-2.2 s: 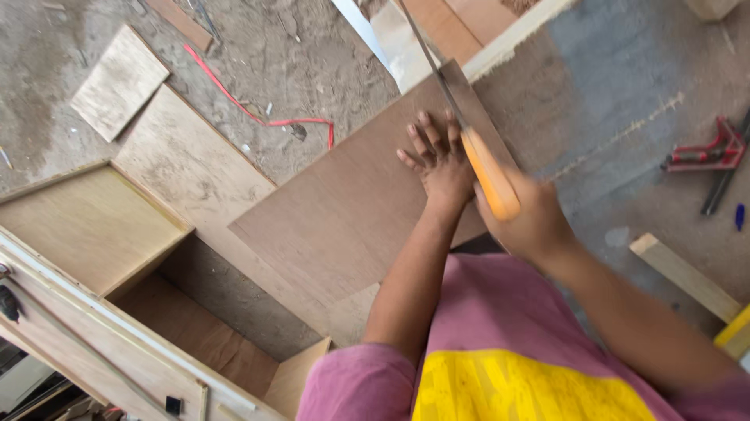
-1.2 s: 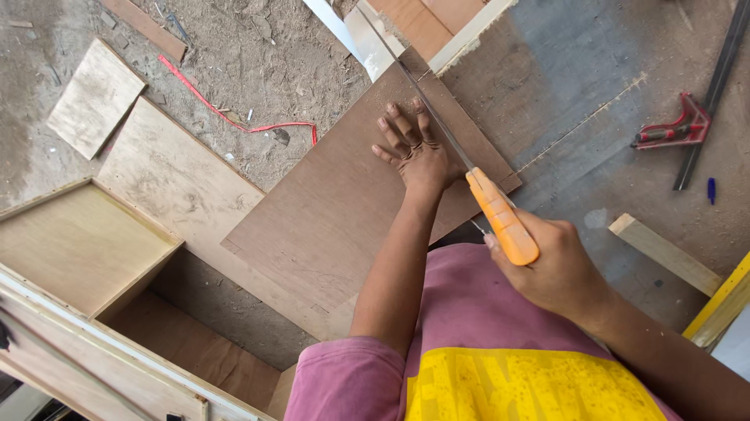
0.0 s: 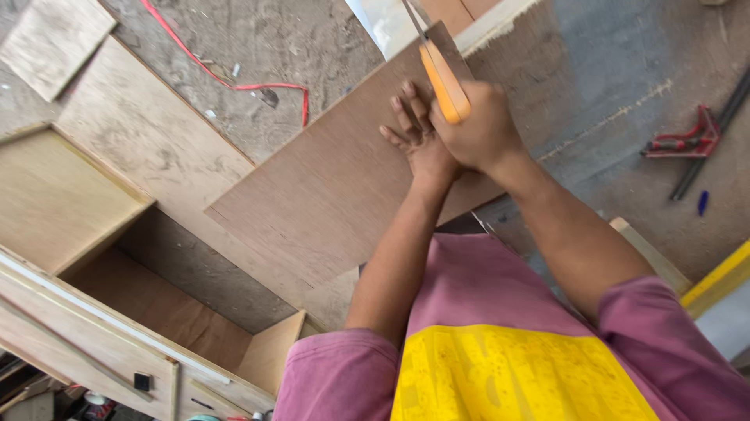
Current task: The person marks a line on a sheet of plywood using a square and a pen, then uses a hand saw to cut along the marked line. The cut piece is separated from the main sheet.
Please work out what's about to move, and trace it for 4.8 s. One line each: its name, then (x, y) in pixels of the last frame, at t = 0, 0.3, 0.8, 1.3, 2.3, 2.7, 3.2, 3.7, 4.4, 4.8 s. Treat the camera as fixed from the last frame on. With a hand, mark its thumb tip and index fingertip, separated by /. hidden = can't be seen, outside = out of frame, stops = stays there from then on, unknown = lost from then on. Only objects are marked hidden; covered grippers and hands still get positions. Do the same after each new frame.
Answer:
hand saw with orange handle: (427, 47) (478, 127) (432, 46) (426, 33) (462, 100) (501, 166) (478, 131) (464, 106) (487, 147) (482, 154)
left hand: (466, 122)/(434, 77) (476, 154)/(435, 89) (476, 139)/(430, 74) (486, 147)/(431, 74) (485, 156)/(436, 76) (483, 162)/(436, 79) (477, 154)/(432, 75) (473, 132)/(435, 70) (479, 156)/(435, 81) (479, 156)/(431, 85)
right hand: (440, 126)/(451, 128) (490, 181)/(495, 161) (453, 126)/(468, 129) (445, 109)/(457, 113) (473, 163)/(489, 171) (509, 228)/(517, 223) (488, 193)/(502, 195) (478, 170)/(492, 173) (499, 203)/(504, 196) (494, 220)/(509, 224)

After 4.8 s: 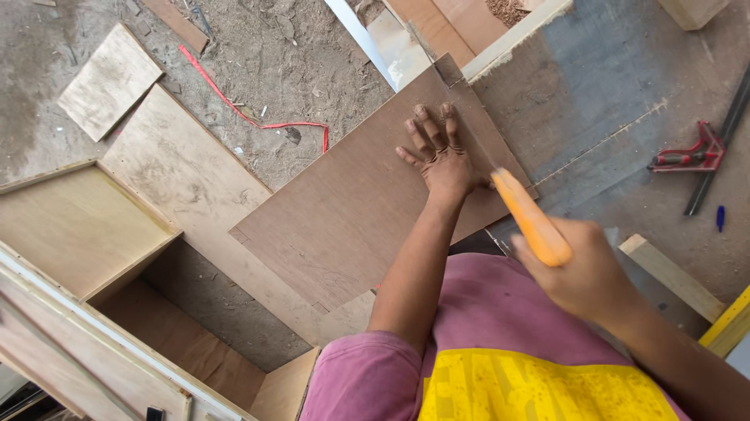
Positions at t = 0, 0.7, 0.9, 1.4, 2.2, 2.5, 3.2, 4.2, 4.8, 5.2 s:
hand saw with orange handle: (493, 167) (508, 171) (418, 53) (408, 64) (470, 139) (419, 74) (480, 161) (474, 136) (453, 88) (469, 118)
left hand: (493, 179)/(444, 114) (488, 159)/(438, 102) (466, 128)/(432, 95) (472, 135)/(426, 90) (477, 161)/(440, 106) (466, 128)/(430, 96) (471, 157)/(449, 118) (487, 164)/(454, 123) (483, 152)/(452, 113) (474, 143)/(454, 110)
right hand: (509, 229)/(523, 234) (522, 248)/(541, 225) (430, 116)/(456, 102) (418, 111)/(446, 101) (479, 205)/(504, 175) (428, 137)/(452, 118) (493, 228)/(516, 203) (478, 192)/(503, 172) (458, 134)/(484, 127) (476, 172)/(500, 156)

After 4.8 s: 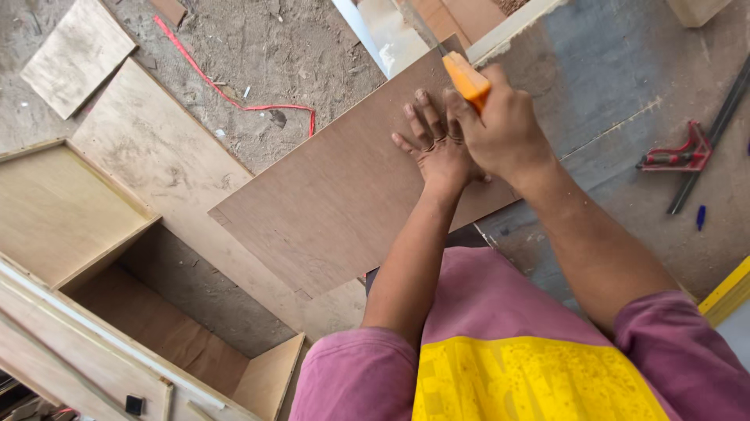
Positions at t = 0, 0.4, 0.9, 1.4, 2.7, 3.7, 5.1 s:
hand saw with orange handle: (450, 58) (466, 95) (458, 65) (450, 67) (482, 99) (585, 112) (457, 139)
brown rectangular plywood sheet: (368, 171) (367, 171) (369, 167) (365, 171) (363, 179) (431, 155) (554, 103)
left hand: (477, 137)/(445, 92) (468, 127)/(447, 89) (474, 136)/(445, 88) (478, 144)/(445, 89) (486, 161)/(442, 95) (304, 197)/(307, 198) (448, 148)/(432, 143)
right hand: (454, 113)/(483, 106) (473, 157)/(500, 140) (456, 125)/(487, 113) (451, 112)/(478, 102) (481, 175)/(500, 169) (545, 213)/(567, 214) (499, 241)/(503, 223)

